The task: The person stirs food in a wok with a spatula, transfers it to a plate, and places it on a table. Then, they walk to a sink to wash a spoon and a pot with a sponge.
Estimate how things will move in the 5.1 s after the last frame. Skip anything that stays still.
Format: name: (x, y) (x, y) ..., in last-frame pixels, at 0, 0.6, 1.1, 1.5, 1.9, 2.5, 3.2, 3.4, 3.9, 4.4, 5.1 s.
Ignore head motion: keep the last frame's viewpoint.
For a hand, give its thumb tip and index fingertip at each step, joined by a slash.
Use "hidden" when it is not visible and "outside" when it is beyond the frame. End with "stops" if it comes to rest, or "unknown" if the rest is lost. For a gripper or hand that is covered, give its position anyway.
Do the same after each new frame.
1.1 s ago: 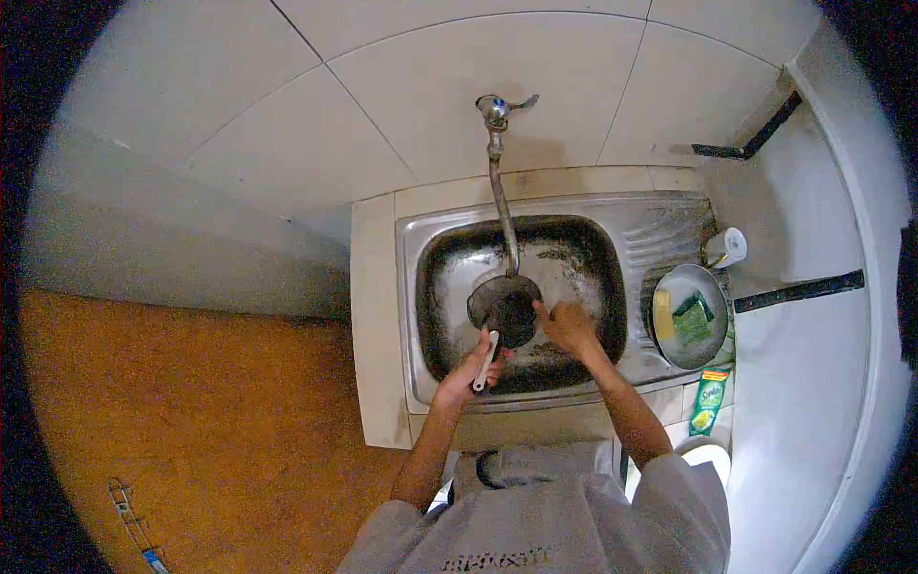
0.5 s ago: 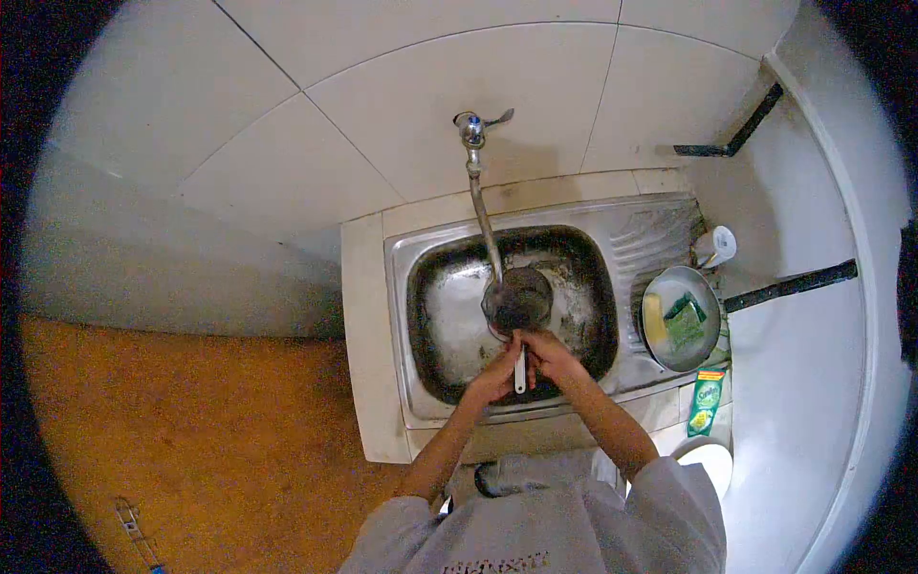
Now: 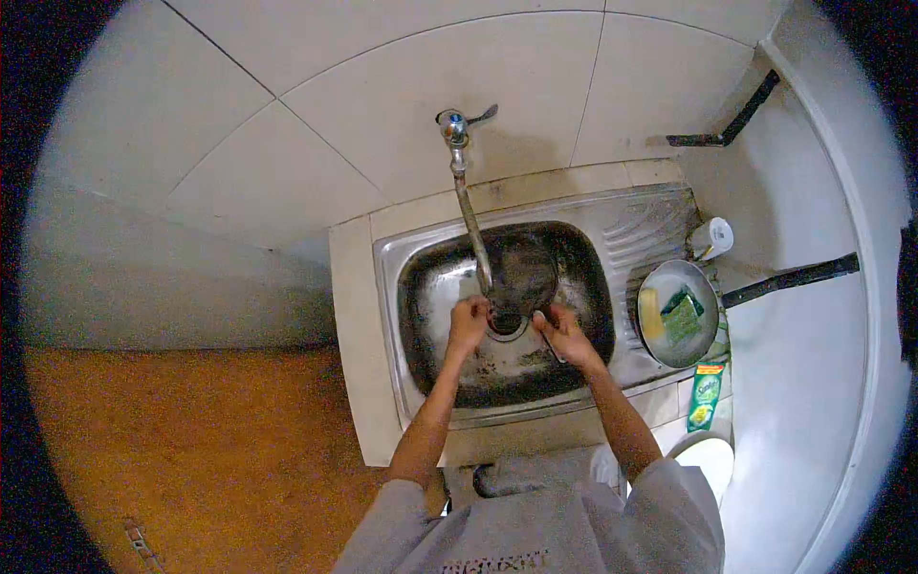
dark translucent pot with a handle: (521, 276) (543, 266) (482, 293) (453, 281) (474, 303) (518, 315) (526, 303) (503, 309) (493, 292) (567, 315) (592, 331)
left hand: (486, 300)/(487, 303) (494, 265)/(489, 263) (440, 288)/(455, 288) (407, 289)/(406, 287) (437, 311)/(453, 315) (488, 303)/(510, 305) (495, 268)/(511, 270) (468, 276)/(487, 276) (432, 272)/(447, 273) (491, 126)/(475, 101) (490, 147)/(486, 140)
right hand: (532, 320)/(538, 320) (554, 305)/(560, 301) (503, 293)/(518, 301) (475, 282)/(480, 287) (501, 302)/(511, 302) (548, 339)/(562, 328) (571, 338)/(567, 326) (551, 326)/(548, 311) (541, 311)/(541, 299) (591, 364)/(598, 356) (579, 386)/(589, 386)

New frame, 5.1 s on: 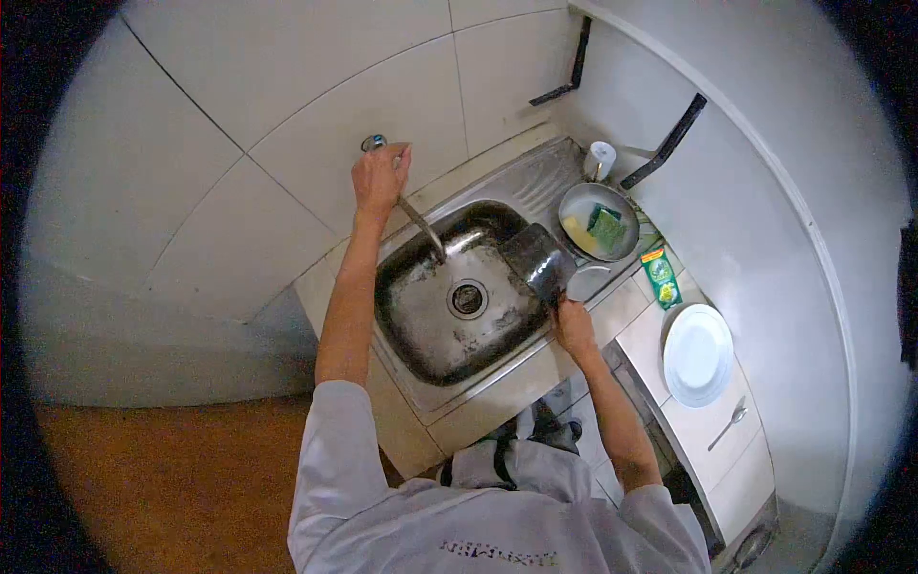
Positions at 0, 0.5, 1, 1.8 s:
dark translucent pot with a handle: (538, 261) (523, 254) (540, 256) (570, 257)
right hand: (551, 309)/(559, 306) (542, 300)/(552, 292) (551, 304)/(564, 298) (576, 306)/(586, 307)

